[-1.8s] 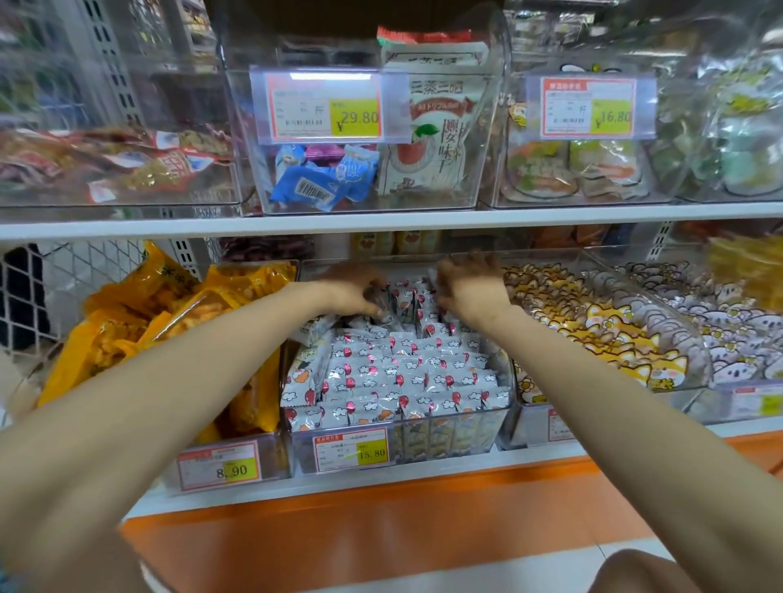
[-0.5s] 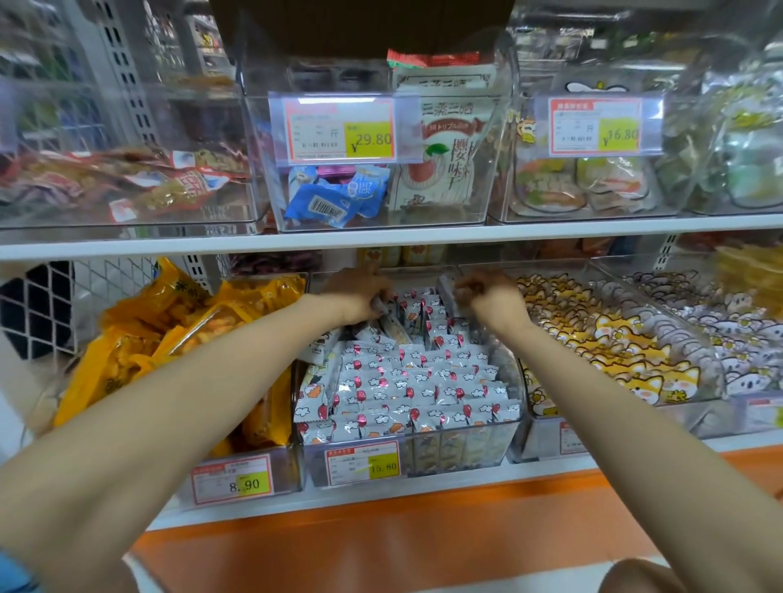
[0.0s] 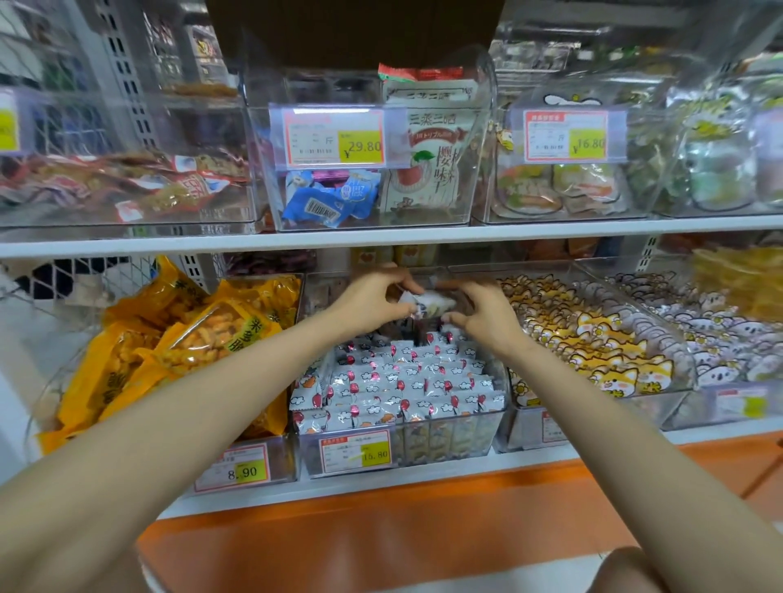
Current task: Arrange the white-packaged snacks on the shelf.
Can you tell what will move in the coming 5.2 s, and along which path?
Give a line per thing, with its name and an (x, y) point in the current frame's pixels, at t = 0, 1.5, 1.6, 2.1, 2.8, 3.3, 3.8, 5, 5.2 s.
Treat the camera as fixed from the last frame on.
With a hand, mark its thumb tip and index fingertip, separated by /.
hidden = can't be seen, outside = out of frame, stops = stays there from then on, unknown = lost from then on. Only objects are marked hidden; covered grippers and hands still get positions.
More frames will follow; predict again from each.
white snack packet: (427, 303) (461, 332) (461, 332) (466, 336) hidden hidden hidden hidden hidden
white snack packet: hidden (401, 339) (401, 337) (425, 320) (451, 345) stops
white snack packet: hidden hidden hidden hidden hidden hidden (400, 331) (400, 326) (398, 313)
left hand: (415, 306)/(421, 296) (384, 335)/(406, 335) (391, 334)/(407, 325) (436, 304)/(424, 299) (401, 341)/(407, 326) (397, 343)/(406, 332) (401, 337)/(400, 319) (400, 328)/(409, 313) (397, 307)/(402, 286)
right hand: (441, 319)/(441, 284) (461, 339)/(475, 337) (463, 341)/(475, 338) (458, 337)/(473, 294) (432, 372)/(440, 340) (436, 370)/(439, 342) (438, 371)/(440, 343) (435, 366)/(439, 341) (431, 362)/(437, 341)

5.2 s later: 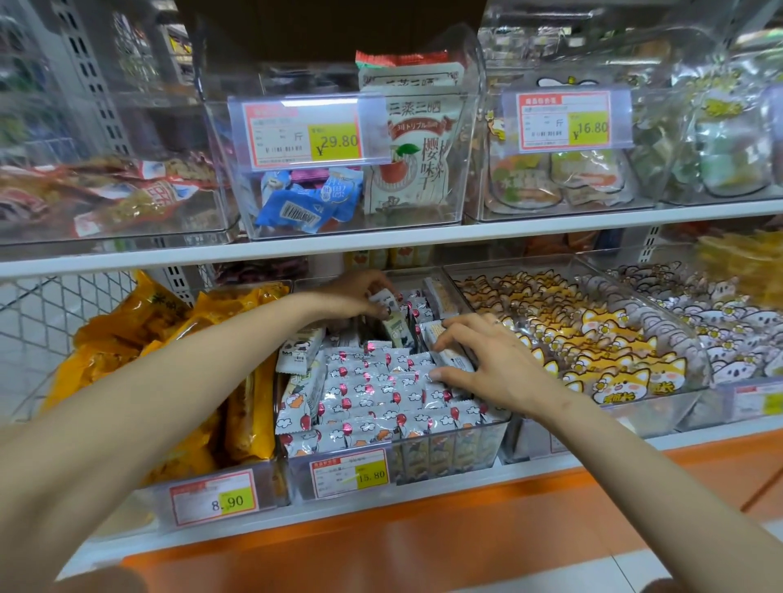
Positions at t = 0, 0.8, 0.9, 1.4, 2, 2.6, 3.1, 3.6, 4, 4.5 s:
white snack packet: (447, 347) (443, 348) (443, 349) (425, 346) (482, 316) (490, 302) (443, 294) (429, 295) (430, 305) (432, 304)
white snack packet: (391, 318) (357, 375) (354, 377) (354, 377) (389, 300) hidden hidden hidden hidden hidden
left hand: (390, 312)/(395, 289) (368, 400)/(330, 376) (375, 391)/(334, 374) (361, 402)/(381, 329) (396, 298)/(374, 260) (424, 341)/(407, 317) (415, 354)/(403, 339) (395, 326)/(401, 297) (408, 319)/(410, 305) (427, 316)/(426, 289)
right hand: (428, 372)/(434, 348) (432, 371)/(471, 338) (431, 376)/(471, 343) (431, 371)/(428, 341) (502, 309)/(497, 298) (501, 301)/(510, 278) (452, 293)/(469, 260) (442, 287)/(451, 267) (454, 317)/(444, 274) (443, 303)/(448, 279)

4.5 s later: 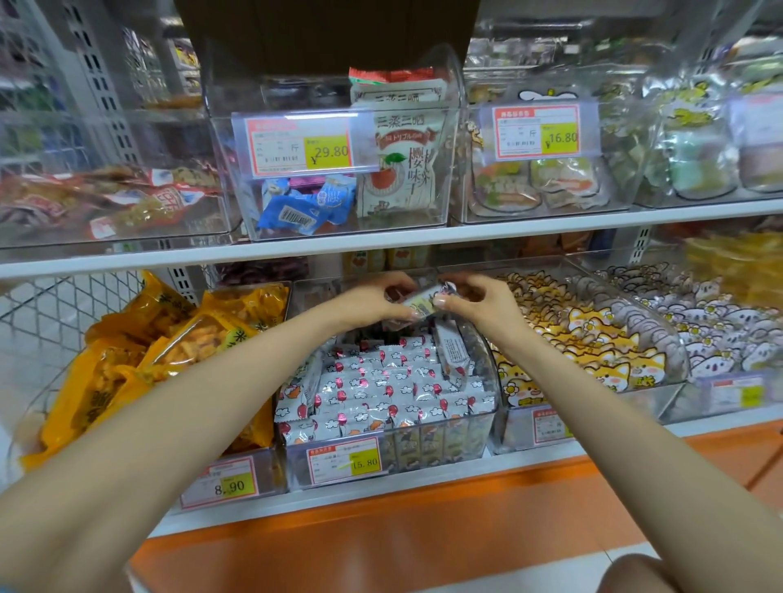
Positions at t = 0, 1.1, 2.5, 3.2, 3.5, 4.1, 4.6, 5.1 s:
white snack packet: (451, 346) (451, 346) (452, 347) (446, 318) (462, 308) (455, 303) (427, 311) (439, 295)
white snack packet: (423, 302) (396, 281) hidden hidden hidden hidden hidden hidden
left hand: (419, 314)/(419, 289) (388, 287)/(376, 273) (403, 332)/(400, 326) (408, 303)/(399, 310) (401, 298)/(399, 315) (435, 333)/(427, 310) (402, 299)/(407, 313) (392, 336)/(378, 296)
right hand: (434, 301)/(439, 279) (451, 321)/(450, 303) (476, 365)/(436, 334) (445, 335)/(444, 305) (460, 309)/(468, 287) (464, 295)/(481, 282) (450, 311)/(452, 293) (452, 291)/(461, 274)

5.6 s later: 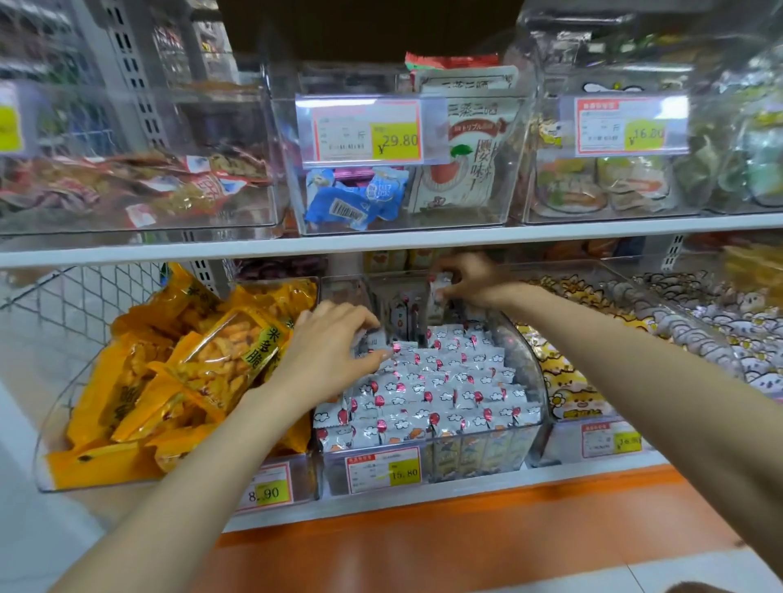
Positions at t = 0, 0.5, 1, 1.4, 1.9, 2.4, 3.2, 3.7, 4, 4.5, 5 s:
white snack packet: (438, 297) (430, 311) (431, 327) (428, 321) hidden hidden hidden hidden hidden hidden hidden
white snack packet: (371, 341) (371, 341) (371, 341) (371, 341) (334, 335) (388, 315) (469, 293) (452, 298) (440, 307) (424, 328) (422, 339)
left hand: (394, 341)/(384, 312) (386, 336)/(381, 316) (376, 329)/(372, 314) (368, 329)/(365, 314) (357, 350)/(343, 314) (383, 321)/(380, 296) (401, 355)/(409, 333) (398, 346)/(401, 324) (398, 348)/(397, 333) (394, 340)/(398, 338) (348, 304)/(374, 308)
right hand: (435, 295)/(431, 267) (431, 312)/(424, 306) (429, 317)/(419, 316) (434, 312)/(417, 306) (386, 324)/(377, 311) (412, 301)/(405, 296) (470, 303)/(477, 270) (454, 307)/(457, 276) (442, 318)/(446, 292) (416, 331)/(413, 311) (416, 343)/(417, 336)

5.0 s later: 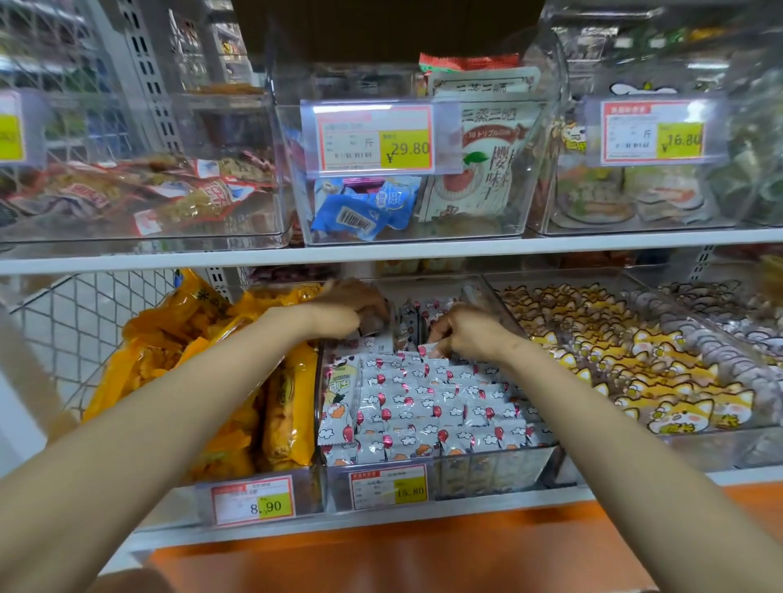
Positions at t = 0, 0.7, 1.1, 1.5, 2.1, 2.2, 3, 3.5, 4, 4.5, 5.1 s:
white snack packet: hidden hidden hidden hidden hidden hidden hidden (492, 298) (454, 290) (421, 321) (423, 337)
left hand: (357, 311)/(384, 315) (355, 331)/(365, 322) (375, 333)/(404, 336) (357, 327)/(404, 334) (358, 330)/(391, 334) (363, 327)/(393, 335) (373, 330)/(397, 338) (376, 331)/(398, 340) (375, 327)/(399, 344) (375, 327)/(400, 344) (367, 328)/(400, 343)
right hand: (426, 352)/(427, 345) (405, 330)/(399, 324) (407, 345)/(408, 328) (429, 344)/(409, 335) (425, 342)/(414, 341) (422, 346)/(409, 340) (483, 344)/(466, 313) (483, 298)/(468, 292) (460, 294)/(473, 257) (424, 327)/(413, 309) (429, 324)/(417, 331)

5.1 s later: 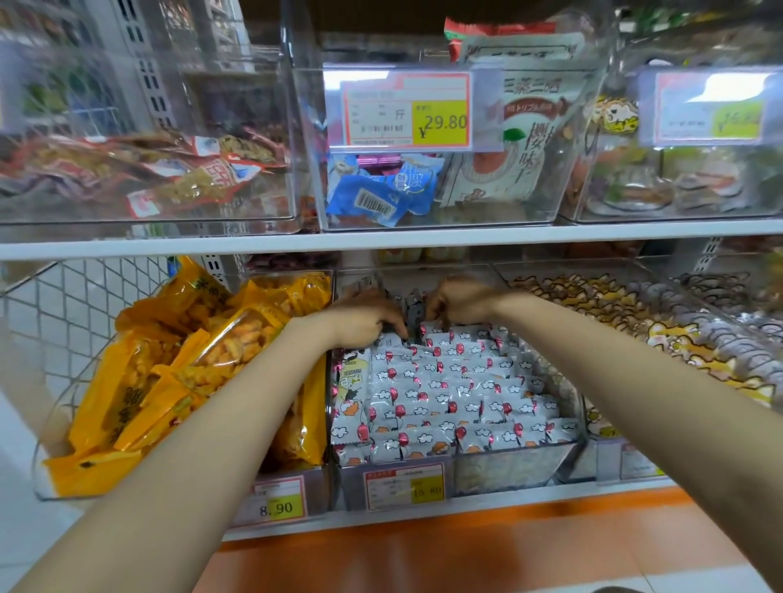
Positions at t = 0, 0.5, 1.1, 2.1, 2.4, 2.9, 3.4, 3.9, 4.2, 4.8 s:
white snack packet: (351, 396) (351, 396) (351, 396) (352, 389) (372, 367) (406, 286) (432, 282) (435, 304) (434, 303) (427, 305)
left hand: (376, 320)/(409, 335) (383, 320)/(413, 331) (382, 316)/(407, 327) (360, 394)/(370, 353) (382, 353)/(367, 323) (410, 299)/(397, 286) (442, 305)/(419, 252) (434, 318)/(434, 282) (426, 316)/(428, 293) (408, 329)/(397, 315)
right hand: (439, 316)/(425, 322) (441, 322)/(424, 317) (421, 325)/(416, 323) (450, 325)/(426, 319) (456, 329)/(425, 322) (457, 327)/(431, 326) (450, 332)/(428, 324) (450, 322)/(432, 320) (446, 302)/(436, 280) (427, 312)/(426, 291)

